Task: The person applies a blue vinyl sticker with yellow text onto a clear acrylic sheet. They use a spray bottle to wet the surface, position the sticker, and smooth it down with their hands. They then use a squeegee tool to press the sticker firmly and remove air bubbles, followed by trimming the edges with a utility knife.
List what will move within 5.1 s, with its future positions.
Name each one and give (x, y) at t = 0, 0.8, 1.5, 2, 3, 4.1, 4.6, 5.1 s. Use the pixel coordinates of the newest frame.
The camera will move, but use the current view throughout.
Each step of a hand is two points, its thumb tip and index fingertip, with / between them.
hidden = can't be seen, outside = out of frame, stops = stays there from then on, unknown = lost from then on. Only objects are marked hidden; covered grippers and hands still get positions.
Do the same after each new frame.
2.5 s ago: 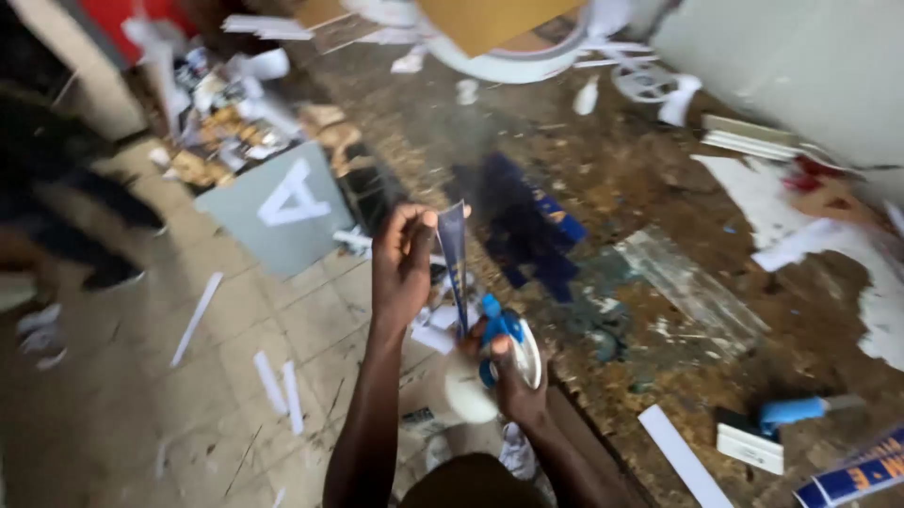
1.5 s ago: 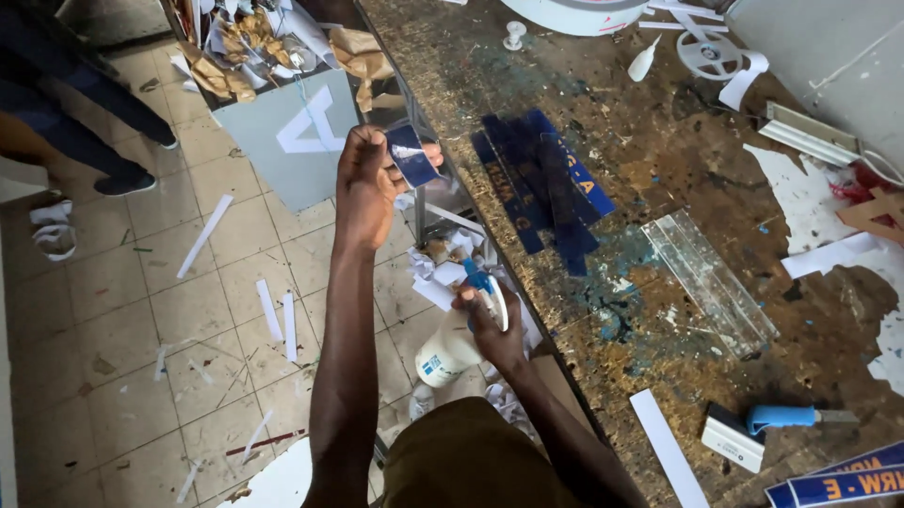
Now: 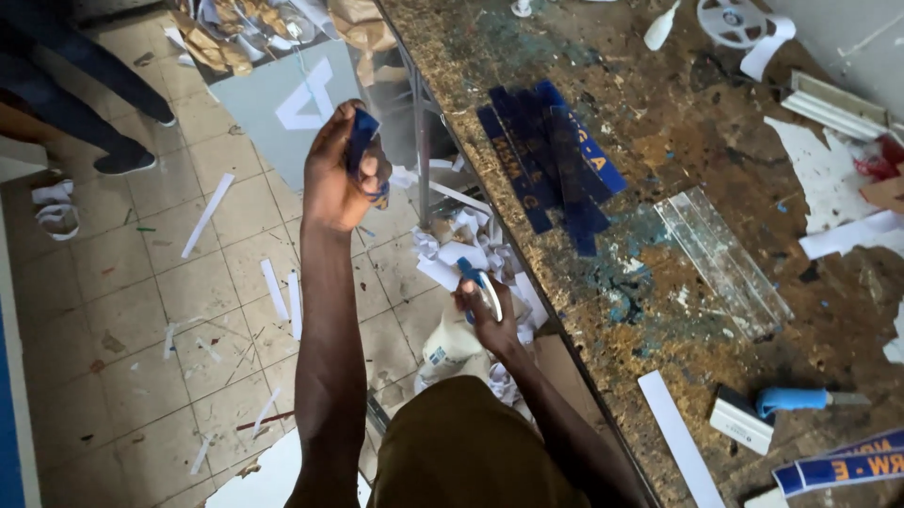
blue vinyl sticker strip with yellow text NRW - D: (364, 145) (406, 171) (399, 223) (322, 246) (353, 350) (359, 356) (391, 350) (443, 337)
white spray bottle with blue nozzle: (458, 333) (445, 330) (432, 330) (372, 343) (436, 414) (421, 455) (417, 453) (489, 413)
left hand: (350, 114)/(357, 115) (385, 153)/(396, 161) (370, 190)/(382, 197) (294, 244)/(312, 245) (330, 358)/(348, 344) (341, 361)/(353, 357) (382, 350)/(383, 351) (429, 338)/(429, 340)
right hand: (465, 281)/(457, 300) (451, 274)/(446, 288) (440, 281)/(435, 273) (385, 295)/(397, 276) (440, 338)/(422, 329) (420, 363)/(413, 358) (422, 375)/(415, 369) (508, 370)/(519, 383)

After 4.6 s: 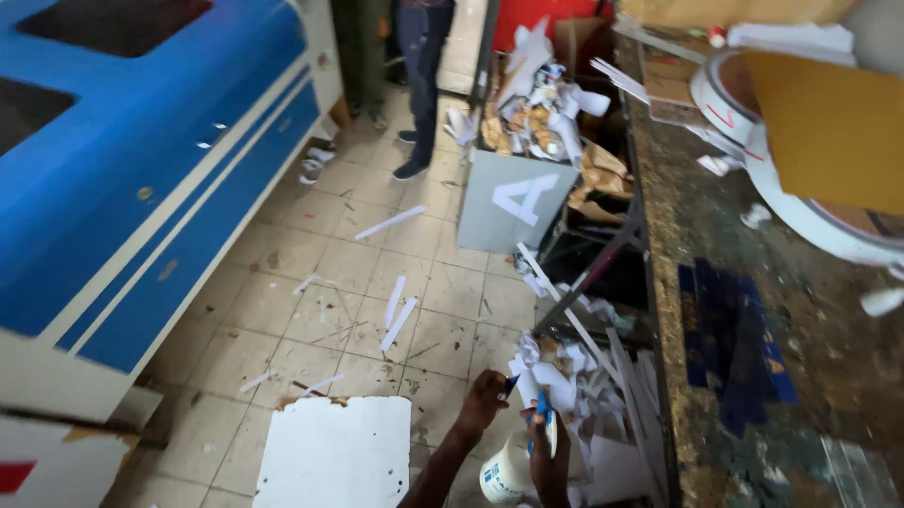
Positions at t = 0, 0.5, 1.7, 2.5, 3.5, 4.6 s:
blue vinyl sticker strip with yellow text NRW - D: (511, 384) (565, 401) (714, 420) outside (769, 411) (615, 396)
white spray bottle with blue nozzle: (511, 466) (595, 478) outside outside outside hidden
left hand: (504, 379)/(504, 380) (555, 394)/(553, 395) (707, 393)/(692, 392) outside (753, 387)/(747, 390) (604, 386)/(605, 392)
right hand: (541, 414)/(528, 409) (620, 461)/(611, 490) outside outside outside (641, 434)/(626, 405)

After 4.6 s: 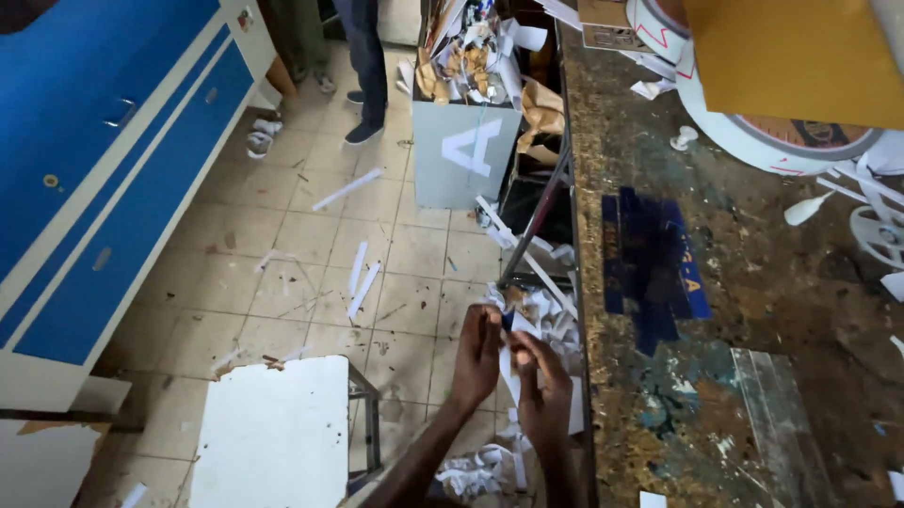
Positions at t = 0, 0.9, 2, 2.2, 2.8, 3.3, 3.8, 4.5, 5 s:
blue vinyl sticker strip with yellow text NRW - D: (507, 322) hidden hidden hidden (513, 290) (517, 254) (528, 271) (542, 285) (548, 275)
left hand: (493, 314)/(500, 320) (494, 263)/(501, 272) (477, 266)/(483, 269) (476, 264)/(481, 267) (468, 263)/(473, 250) (527, 266)/(525, 225) (507, 287)/(520, 277) (477, 280)/(480, 287) (481, 256)/(480, 260)
right hand: (523, 353)/(518, 329) (518, 337)/(521, 316) (489, 273)/(496, 270) (490, 276)/(493, 268) (540, 275)/(544, 272) (525, 250)/(531, 250) (531, 271)/(538, 271) (620, 295)/(630, 298) (617, 287)/(616, 294)

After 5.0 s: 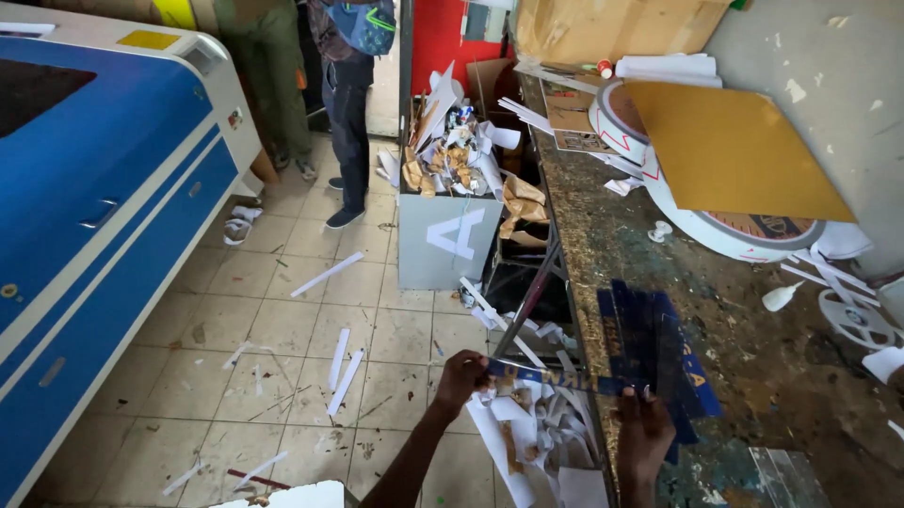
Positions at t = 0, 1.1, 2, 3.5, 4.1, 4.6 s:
blue vinyl sticker strip with yellow text NRW - D: (558, 378) (627, 438) outside outside outside outside
left hand: (487, 360)/(486, 364) (558, 396)/(558, 388) (753, 426)/(746, 418) (738, 391)/(739, 383) (756, 453)/(766, 454) (767, 470)/(782, 466)
right hand: (631, 390)/(630, 397) (725, 498)/(727, 498) outside outside outside outside

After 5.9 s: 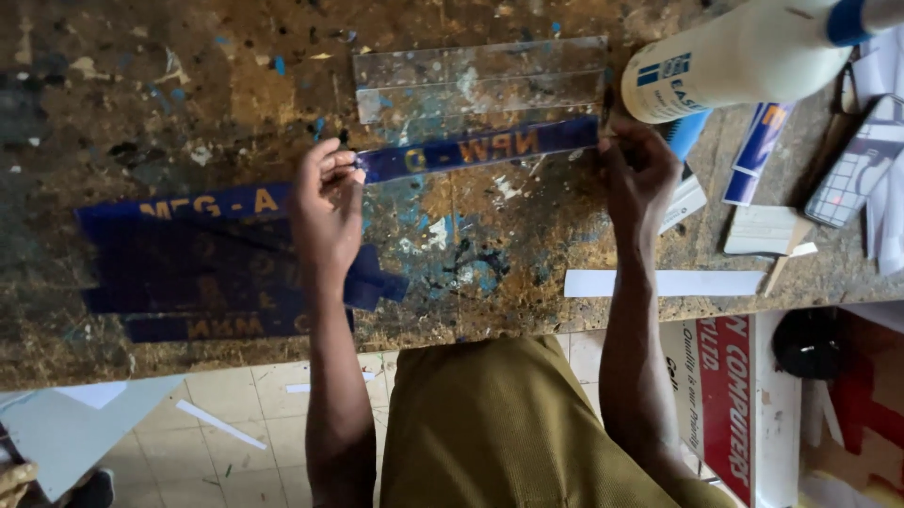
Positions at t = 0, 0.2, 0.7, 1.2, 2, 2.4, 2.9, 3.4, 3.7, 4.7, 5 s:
left hand: (356, 177)/(334, 144) (360, 182)/(340, 151) (357, 183)/(339, 149) (358, 181)/(338, 151) (358, 183)/(333, 150) (356, 180)/(327, 145) (357, 172)/(326, 142) (358, 169)/(318, 129) (351, 160)/(314, 123) (353, 163)/(331, 132) (354, 162)/(331, 134)
right hand: (602, 142)/(612, 130) (600, 133)/(609, 121) (598, 129)/(602, 124) (615, 119)/(615, 123) (609, 118)/(612, 121) (604, 116)/(611, 119) (607, 119)/(610, 122) (615, 129)/(620, 130) stops

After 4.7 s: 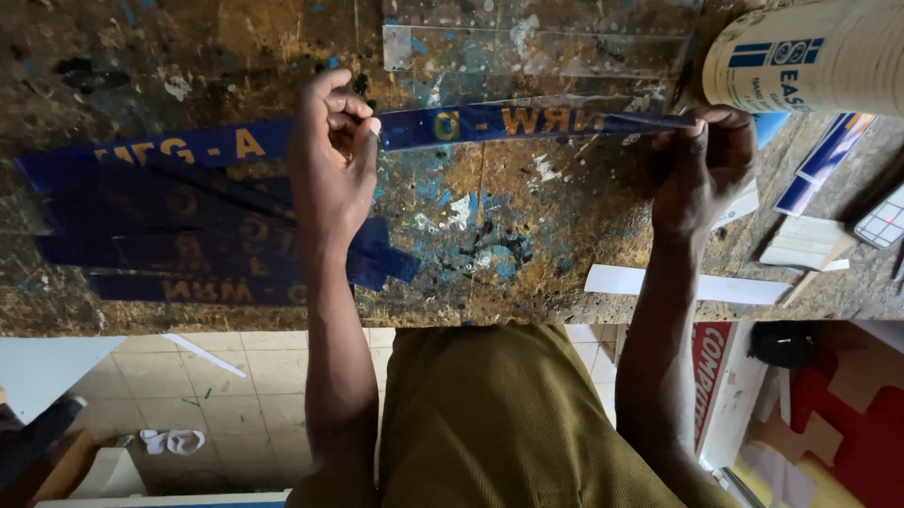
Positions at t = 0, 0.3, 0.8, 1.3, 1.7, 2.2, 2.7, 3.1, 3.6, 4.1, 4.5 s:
left hand: (370, 121)/(347, 80) (371, 120)/(348, 83) (371, 117)/(349, 79) (373, 114)/(353, 81) (371, 113)/(349, 76) (374, 113)/(355, 80) (372, 116)/(356, 87) (383, 143)/(389, 124) (382, 149)/(383, 123) (390, 142)/(387, 121) (385, 136)/(399, 116)
right hand: (698, 121)/(703, 120) (695, 120)/(702, 120) (698, 119)/(703, 123) (699, 119)/(703, 123) (698, 119)/(705, 123) (698, 120)/(703, 121) (694, 117)/(700, 118) (692, 119)/(697, 120) (693, 119)/(699, 119) (690, 115)/(697, 115) (682, 105)/(682, 97)

